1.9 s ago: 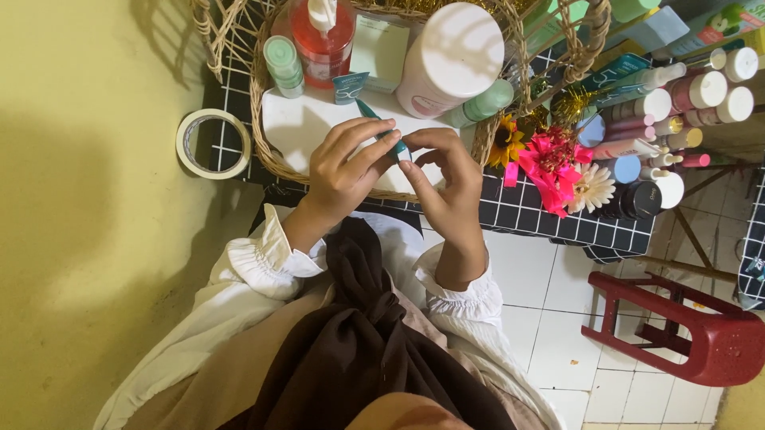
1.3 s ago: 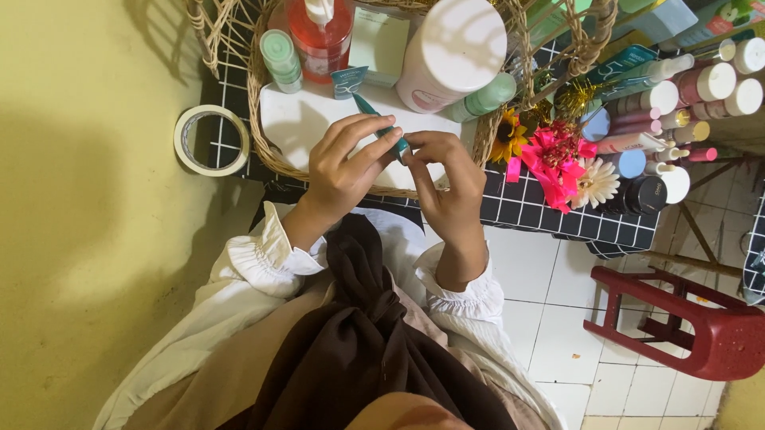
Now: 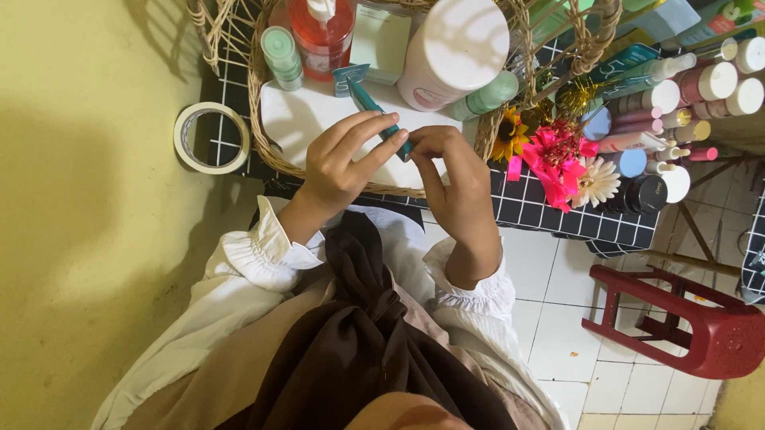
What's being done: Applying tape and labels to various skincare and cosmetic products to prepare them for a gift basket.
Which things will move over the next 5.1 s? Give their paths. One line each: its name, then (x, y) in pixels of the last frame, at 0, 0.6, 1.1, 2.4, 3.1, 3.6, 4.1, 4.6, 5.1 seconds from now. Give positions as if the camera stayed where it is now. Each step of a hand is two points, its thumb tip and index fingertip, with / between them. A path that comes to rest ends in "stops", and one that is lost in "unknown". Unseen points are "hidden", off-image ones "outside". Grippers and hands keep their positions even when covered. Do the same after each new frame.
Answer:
teal sunscreen tube: (380, 121) (382, 118) (386, 119) (396, 140) (396, 137) (404, 145) (420, 140) (397, 128) (386, 94)
small white scrap of tape backing: hidden hidden hidden (474, 165) (476, 176) (478, 182) stops
left hand: (390, 136)/(410, 132) (389, 134)/(410, 131) (401, 136)/(416, 128) (403, 151)/(404, 121) (403, 149)/(397, 112) (402, 147)/(388, 95) (406, 161)/(395, 115) (381, 138)/(382, 117) (338, 107)/(334, 95)
right hand: (419, 147)/(414, 153) (424, 143)/(423, 147) (430, 143)/(423, 147) (489, 161)/(491, 163) (487, 176)/(485, 174) (497, 168)/(500, 181) (437, 155)/(444, 142) (426, 130)/(430, 120) (412, 100)/(410, 92)

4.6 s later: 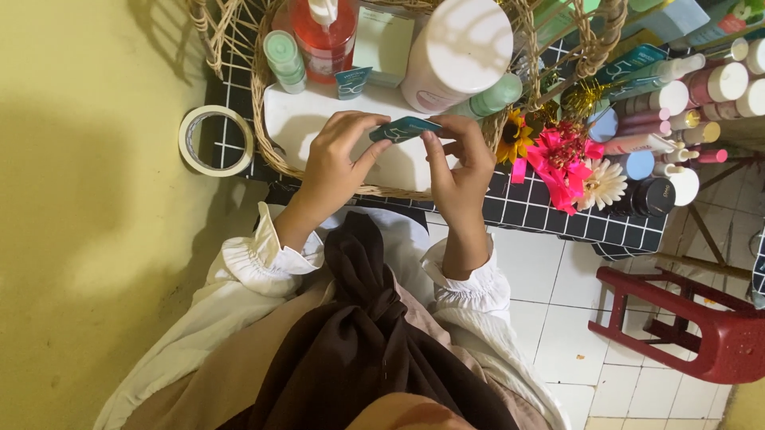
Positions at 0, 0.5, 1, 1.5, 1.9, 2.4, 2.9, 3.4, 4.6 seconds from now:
teal sunscreen tube: (404, 129) (393, 96) (388, 86) stops
left hand: (388, 139)/(388, 119) (345, 109)/(341, 96) (336, 95)/(336, 81) (337, 92)/(337, 81) (337, 89)/(338, 80) (344, 83)/(344, 76) (339, 85)/(340, 73) (334, 85)/(343, 65) (328, 92)/(327, 72)
right hand: (432, 131)/(437, 121) (419, 101)/(417, 93) (409, 92)/(409, 86) (408, 88)/(406, 81) (408, 86)/(405, 79) (412, 88)/(408, 77) (406, 90)/(411, 71) (413, 91)/(405, 77) (426, 105)/(420, 87)

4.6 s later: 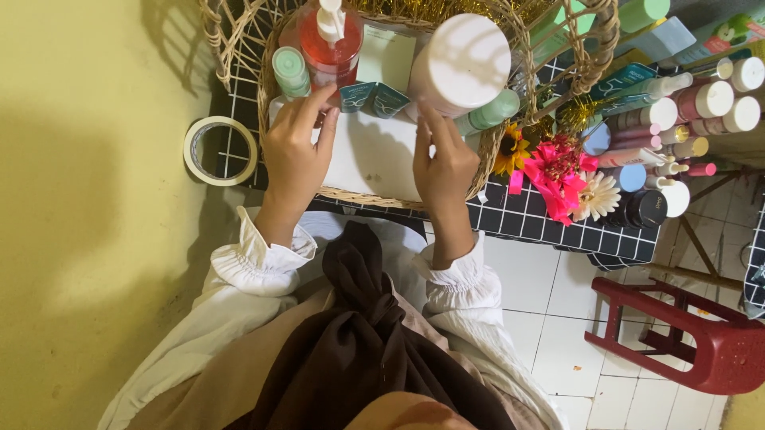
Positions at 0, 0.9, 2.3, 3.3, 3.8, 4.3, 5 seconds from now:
roll of white tape: (220, 150) (220, 150) (220, 150) (224, 152) (210, 163) (348, 151) (390, 159)
left hand: (332, 107)/(332, 88) (332, 140)/(336, 119) (333, 133)/(328, 136) (242, 185)/(241, 175) (208, 193)/(206, 182) (318, 170)/(334, 158) (370, 176)/(380, 155)
right hand: (426, 120)/(421, 103) (398, 150)/(401, 118) (438, 168)/(434, 160) (444, 180)/(436, 177) (443, 180)/(435, 177) (440, 176)/(434, 170) (395, 180)/(399, 156)

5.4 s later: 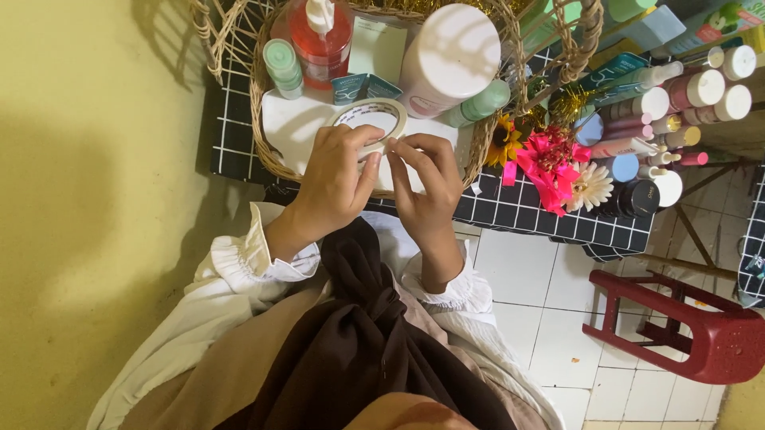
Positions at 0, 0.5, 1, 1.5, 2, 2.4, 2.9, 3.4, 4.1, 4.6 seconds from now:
teal sunscreen tube: (611, 72) (611, 72) (611, 72) (611, 72) (611, 72) (611, 72) (611, 72) (611, 72) (610, 68) (652, 59)
roll of white tape: (368, 128) (376, 141) (357, 131) (361, 142) (364, 165) (362, 166) (278, 125) (197, 146) (216, 132) (216, 133)
left hand: (378, 159)/(382, 135) (389, 152)/(388, 135) (384, 149)/(371, 147) (379, 153)/(366, 156) (374, 159)/(368, 167) (375, 163)/(371, 169) (308, 174)/(296, 154) (234, 170)/(225, 164) (240, 157)/(234, 153) (234, 183)/(219, 169)
right hand: (396, 149)/(389, 139) (402, 143)/(401, 144) (391, 147)/(411, 123) (387, 153)/(382, 157) (388, 164)/(378, 169) (389, 171)/(383, 175) (489, 162)/(484, 170) (647, 62)/(673, 12) (661, 57)/(660, 8) (704, 69)/(733, 12)

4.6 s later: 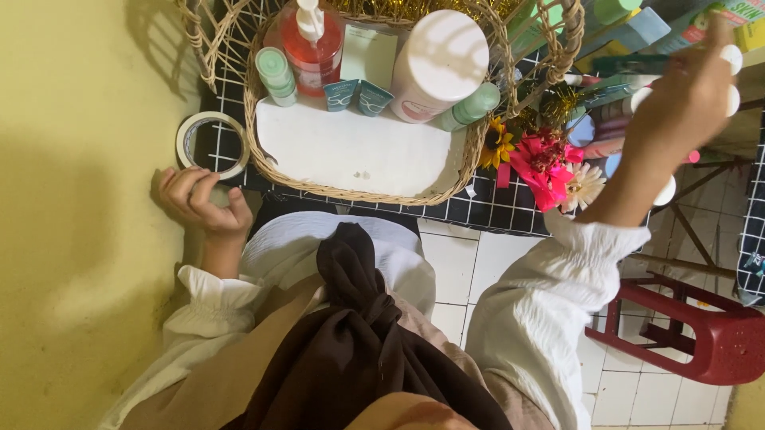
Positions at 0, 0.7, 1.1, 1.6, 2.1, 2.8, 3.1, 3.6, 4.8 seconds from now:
teal sunscreen tube: (633, 64) (395, 160) (358, 159) (354, 159) (364, 169) (366, 176) (366, 173) (345, 160) (362, 155)
small piece of white tape: hidden hidden hidden (390, 157) (385, 153) (386, 154) (388, 153) (387, 149) (371, 161)
left hand: (229, 193)/(215, 180) (384, 188)/(381, 162) (360, 164)/(353, 148) (385, 154)/(384, 145) (384, 155)/(382, 155) (379, 155)/(378, 159) (377, 150)/(380, 156) (378, 148)/(375, 150) (380, 148)/(381, 144)
right hand: (686, 73)/(710, 18) (442, 173)/(475, 183) (408, 163)/(427, 154) (398, 160)/(396, 156) (390, 154)/(388, 151) (393, 154)/(387, 149) (403, 157)/(389, 142) (398, 151)/(397, 150) (377, 156)/(384, 161)

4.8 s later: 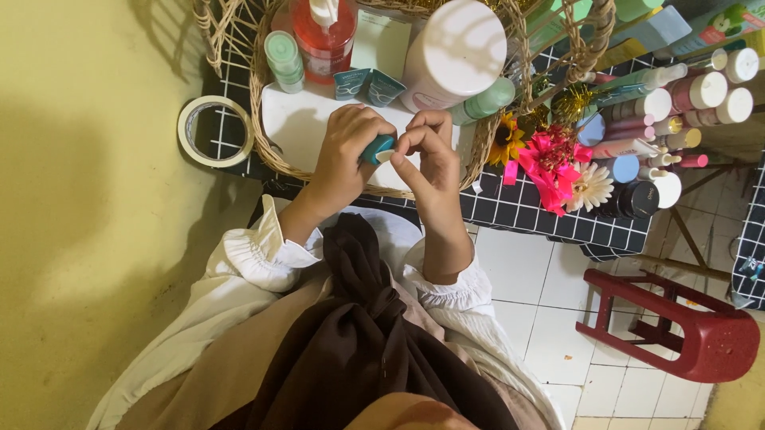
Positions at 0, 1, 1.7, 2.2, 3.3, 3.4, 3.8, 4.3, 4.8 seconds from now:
small piece of white tape: (385, 155) (389, 150) (393, 146) (387, 156) (401, 149) (402, 149) (397, 147) (401, 149) (403, 156)
left hand: (392, 141)/(394, 138) (396, 146)/(397, 139) (399, 143)/(396, 147) (394, 150)/(395, 150) (389, 153)/(400, 137) (388, 156)/(399, 139) (388, 155)/(398, 136) (385, 149)/(392, 133) (385, 156)/(396, 138)
right hand: (392, 151)/(398, 156) (383, 150)/(400, 155) (385, 147)/(396, 130) (393, 137)/(397, 143) (399, 158)/(405, 148) (401, 158)/(407, 152) (401, 156)/(399, 142) (398, 153)/(395, 132) (397, 162)/(407, 147)

